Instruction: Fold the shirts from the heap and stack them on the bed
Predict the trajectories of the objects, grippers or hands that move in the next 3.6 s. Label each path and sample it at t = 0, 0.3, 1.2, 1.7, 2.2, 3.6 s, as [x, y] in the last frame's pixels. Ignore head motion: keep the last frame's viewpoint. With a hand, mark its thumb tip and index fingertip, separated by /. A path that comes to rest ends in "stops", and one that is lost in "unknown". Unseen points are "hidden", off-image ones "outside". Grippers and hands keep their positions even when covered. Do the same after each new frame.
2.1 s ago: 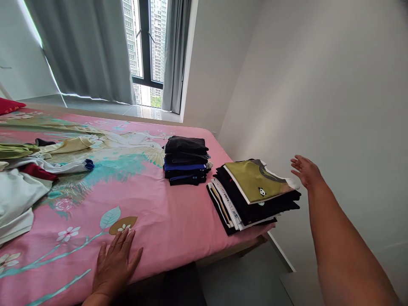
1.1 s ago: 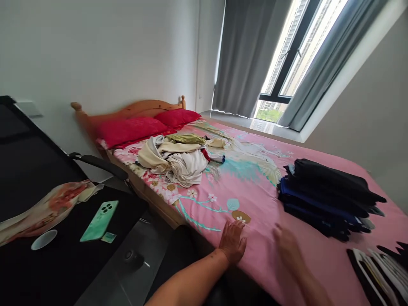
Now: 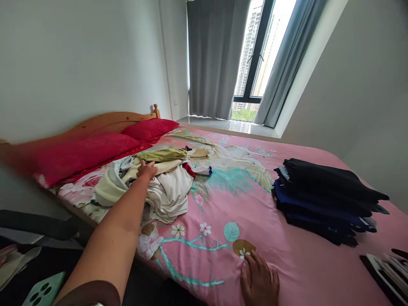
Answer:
olive green T-shirt with tan and gray sleeves: [163, 156] [170, 154] [190, 230] [228, 303] [256, 228] [239, 256]
left hand: [165, 160]/[161, 156] [164, 148]/[163, 149] outside unknown
right hand: [244, 269]/[245, 256] [245, 268]/[245, 256] outside/[206, 288] [325, 295]/[316, 274] outside outside

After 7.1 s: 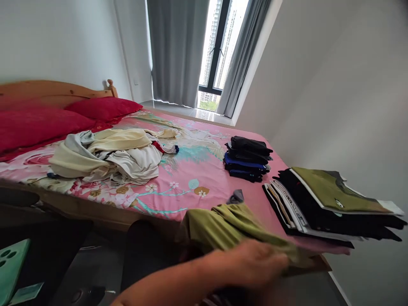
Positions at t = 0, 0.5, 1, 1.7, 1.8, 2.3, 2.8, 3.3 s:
olive green T-shirt with tan and gray sleeves: [233, 228] [211, 199] [197, 180] [194, 205] [194, 206] [207, 205] [209, 208] [210, 201]

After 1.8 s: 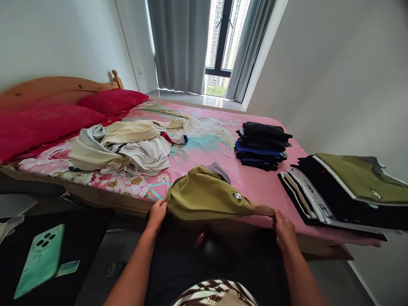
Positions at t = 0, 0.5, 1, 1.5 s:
olive green T-shirt with tan and gray sleeves: [205, 196] [219, 195] [221, 198] [224, 192]
left hand: [171, 199]/[170, 202] [205, 214]/[205, 220] [192, 206]/[198, 200] [201, 176]/[199, 172]
right hand: [273, 207]/[272, 213] [213, 227]/[212, 219] [224, 226]/[224, 230] [253, 189]/[250, 192]

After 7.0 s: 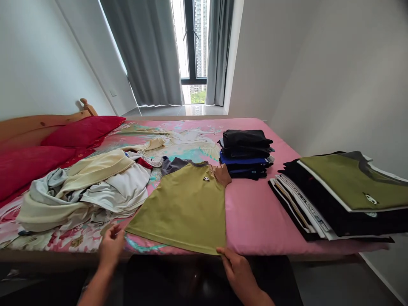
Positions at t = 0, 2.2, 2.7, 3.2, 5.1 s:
olive green T-shirt with tan and gray sleeves: [185, 207] hidden [208, 260] [205, 209] [201, 249]

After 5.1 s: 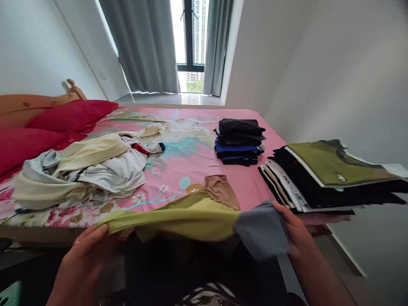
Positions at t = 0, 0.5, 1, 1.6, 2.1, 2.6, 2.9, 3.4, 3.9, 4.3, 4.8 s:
olive green T-shirt with tan and gray sleeves: [194, 219] [185, 178] [175, 129] [185, 180] [185, 192] [187, 197] [189, 196] [189, 196] [193, 195] [193, 194] [187, 198]

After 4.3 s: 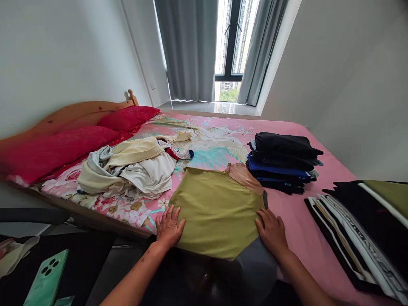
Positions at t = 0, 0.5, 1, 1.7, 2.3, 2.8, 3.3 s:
left hand: [180, 218]/[178, 208] [179, 174]/[179, 172] [182, 162]/[183, 164] [206, 195]/[205, 184] [178, 196]/[173, 198] [175, 212]/[171, 212] unknown
right hand: [256, 217]/[256, 210] [257, 219]/[258, 213] [257, 219]/[258, 211] [259, 220]/[259, 213] [259, 221]/[260, 214] [260, 219]/[260, 212] [272, 289]/[279, 278]

